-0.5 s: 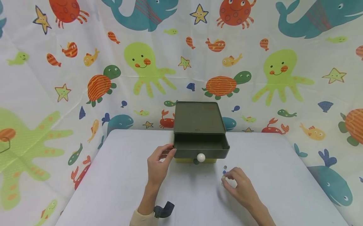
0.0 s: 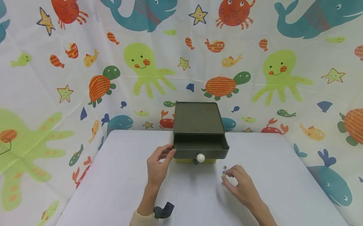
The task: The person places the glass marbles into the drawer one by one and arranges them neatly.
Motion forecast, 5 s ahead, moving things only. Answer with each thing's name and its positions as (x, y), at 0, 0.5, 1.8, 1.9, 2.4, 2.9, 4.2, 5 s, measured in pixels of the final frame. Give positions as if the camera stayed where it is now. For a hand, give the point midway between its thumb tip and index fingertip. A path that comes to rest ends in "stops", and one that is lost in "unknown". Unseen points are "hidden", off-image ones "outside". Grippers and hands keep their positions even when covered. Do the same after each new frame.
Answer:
yellow-green glass marble: (223, 176) (224, 173) (225, 167) (225, 166) (224, 164) (222, 158) (215, 147) hidden
right hand: (222, 178) (221, 175) (220, 168) (220, 167) (220, 165) (218, 161) (212, 150) (208, 148)

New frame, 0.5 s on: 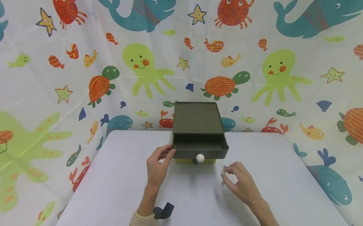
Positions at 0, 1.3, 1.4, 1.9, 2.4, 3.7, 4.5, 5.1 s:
yellow-green glass marble: (223, 173) (224, 167) (224, 166) (223, 164) (221, 158) (214, 147) hidden hidden
right hand: (221, 175) (219, 168) (219, 167) (219, 165) (218, 161) (211, 150) (207, 148) (212, 146)

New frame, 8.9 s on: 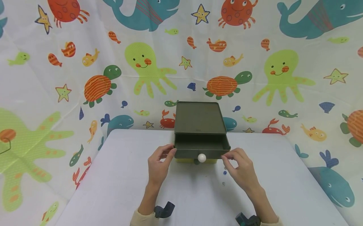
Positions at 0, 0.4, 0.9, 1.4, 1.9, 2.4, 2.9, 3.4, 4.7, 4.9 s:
right hand: (221, 159) (221, 160) (222, 162) (222, 163) (222, 164) (223, 165) stops

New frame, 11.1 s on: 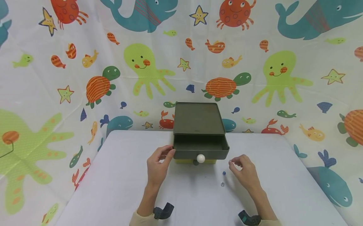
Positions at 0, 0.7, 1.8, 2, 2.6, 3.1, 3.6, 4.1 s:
pinkish-purple glass marble: (230, 161) (230, 161) (230, 160) (230, 160) (231, 159) (230, 160) (229, 158) (225, 152)
right hand: (228, 163) (228, 163) (229, 162) (229, 162) (229, 162) (229, 162) (227, 161) (223, 155)

